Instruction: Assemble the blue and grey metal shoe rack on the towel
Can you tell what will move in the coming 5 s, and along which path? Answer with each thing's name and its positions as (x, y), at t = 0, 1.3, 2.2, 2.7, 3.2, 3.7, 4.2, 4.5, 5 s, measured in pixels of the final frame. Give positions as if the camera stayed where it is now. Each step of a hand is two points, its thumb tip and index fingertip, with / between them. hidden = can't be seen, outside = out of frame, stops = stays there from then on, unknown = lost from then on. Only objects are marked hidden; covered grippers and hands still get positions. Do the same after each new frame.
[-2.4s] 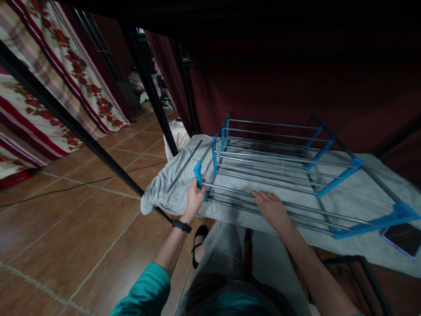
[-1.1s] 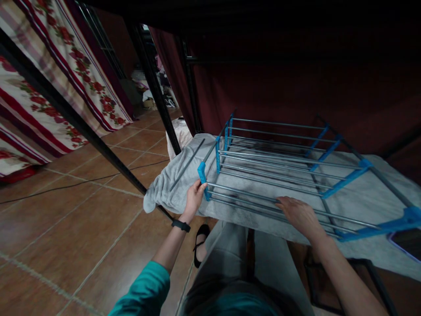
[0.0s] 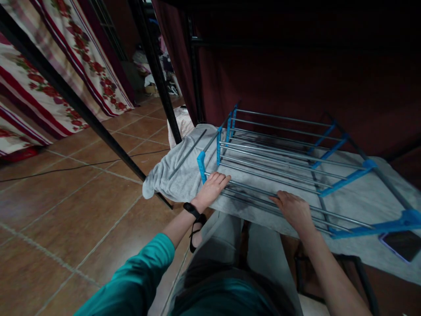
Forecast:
grey metal rod: (189, 153) (189, 153) (189, 153) (189, 153) (189, 153) (191, 151) (192, 155) (193, 157) (189, 127)
left hand: (224, 186)/(231, 179) (227, 182)/(222, 182) (223, 182)/(224, 178) (226, 183)/(224, 181) (214, 186)/(222, 177) (177, 181)/(175, 172) unknown
right hand: (272, 199)/(279, 202) (314, 202)/(313, 208) (313, 203)/(313, 208) (311, 203)/(313, 209) (310, 203)/(313, 210) (310, 203)/(312, 210) (310, 203)/(312, 208) (311, 202)/(312, 208) (312, 207)/(311, 202)

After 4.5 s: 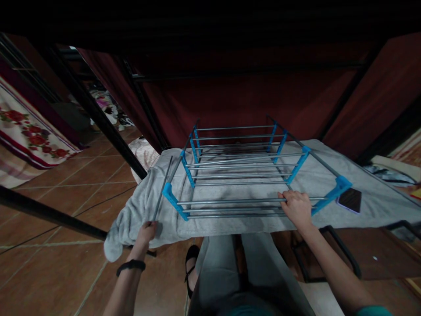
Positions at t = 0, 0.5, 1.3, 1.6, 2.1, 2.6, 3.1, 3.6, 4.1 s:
grey metal rod: (163, 189) (148, 162) (271, 234) (259, 236) (247, 237) (238, 232) (239, 229) (238, 228) (237, 226)
left hand: (161, 218)/(160, 221) (174, 239)/(171, 240) (192, 252)/(194, 252) (190, 251)/(193, 249) (183, 243)/(188, 239) (179, 233)/(176, 228) (176, 231)/(175, 229) (184, 228)/(182, 227) (191, 227)/(190, 228)
right hand: (280, 196)/(283, 200) (283, 200)/(281, 195) (277, 231)/(276, 218) (294, 232)/(289, 224) (304, 232)/(305, 230) (294, 226)/(295, 224) (297, 221)/(303, 221) (298, 222)/(302, 221) (292, 222)/(294, 220)

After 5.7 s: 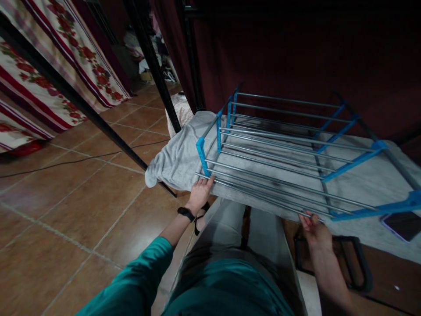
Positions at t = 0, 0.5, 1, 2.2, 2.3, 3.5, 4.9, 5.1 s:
left hand: (208, 187)/(213, 178) (207, 186)/(212, 178) (207, 183)/(210, 177) (203, 177)/(200, 175) (203, 177)/(201, 175) (204, 177)/(201, 176) stops
right hand: (311, 216)/(316, 216) (311, 216)/(316, 216) (310, 215)/(317, 216) (318, 213)/(321, 216) stops

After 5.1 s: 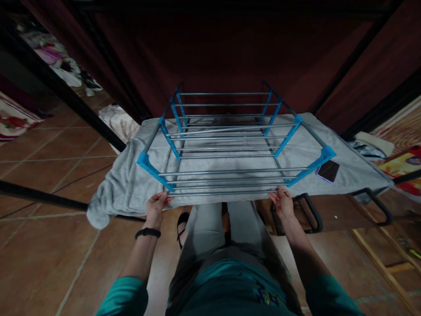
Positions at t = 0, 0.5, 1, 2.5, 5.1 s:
left hand: (167, 194)/(166, 195) (166, 198)/(170, 194) (166, 204)/(168, 197) (167, 202)/(168, 197) (170, 198)/(170, 194)

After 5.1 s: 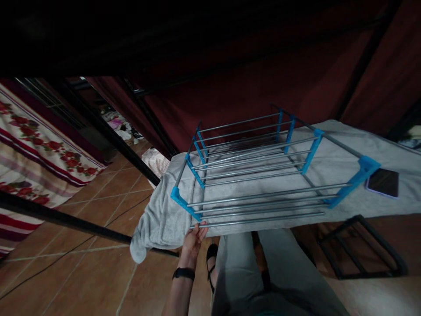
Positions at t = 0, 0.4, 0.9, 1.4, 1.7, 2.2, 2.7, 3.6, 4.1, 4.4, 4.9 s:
grey metal rod: (255, 220) (259, 221) (261, 220) (262, 230) (258, 230) (240, 224) (221, 172) (256, 224) (258, 223) (257, 220) (260, 218)
left hand: (199, 226)/(200, 222) (200, 226)/(200, 222) (199, 225)/(201, 223) (201, 227)/(202, 225) (202, 224)/(201, 221) (218, 218)/(217, 217) (241, 222)/(244, 215) (238, 231)/(242, 227) (207, 231)/(208, 229) (204, 229)/(202, 227) (202, 227)/(201, 221)

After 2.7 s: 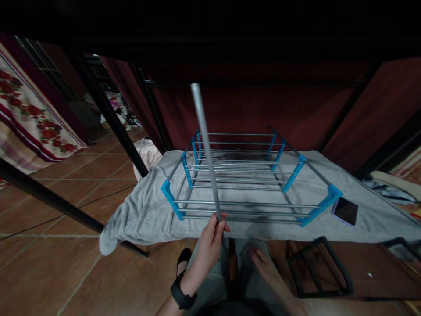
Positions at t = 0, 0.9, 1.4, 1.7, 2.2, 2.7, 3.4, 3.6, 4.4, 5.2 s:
grey metal rod: (212, 176) (235, 230) (237, 230) (236, 227) (240, 226) (240, 227) (243, 228) (244, 229) (246, 227) (241, 228)
left hand: (223, 223)/(226, 218) (217, 235)/(222, 231) (186, 231)/(188, 229) (183, 228)/(182, 227) (182, 226)/(182, 220) (184, 226)/(181, 223) (190, 228)/(189, 227) (187, 231)/(191, 228) (185, 230)/(192, 227) (188, 224)/(186, 223)
right hand: (249, 251)/(247, 251) (290, 228)/(292, 231) (295, 226)/(298, 231) (294, 225)/(298, 230) (295, 228)/(299, 230) stops

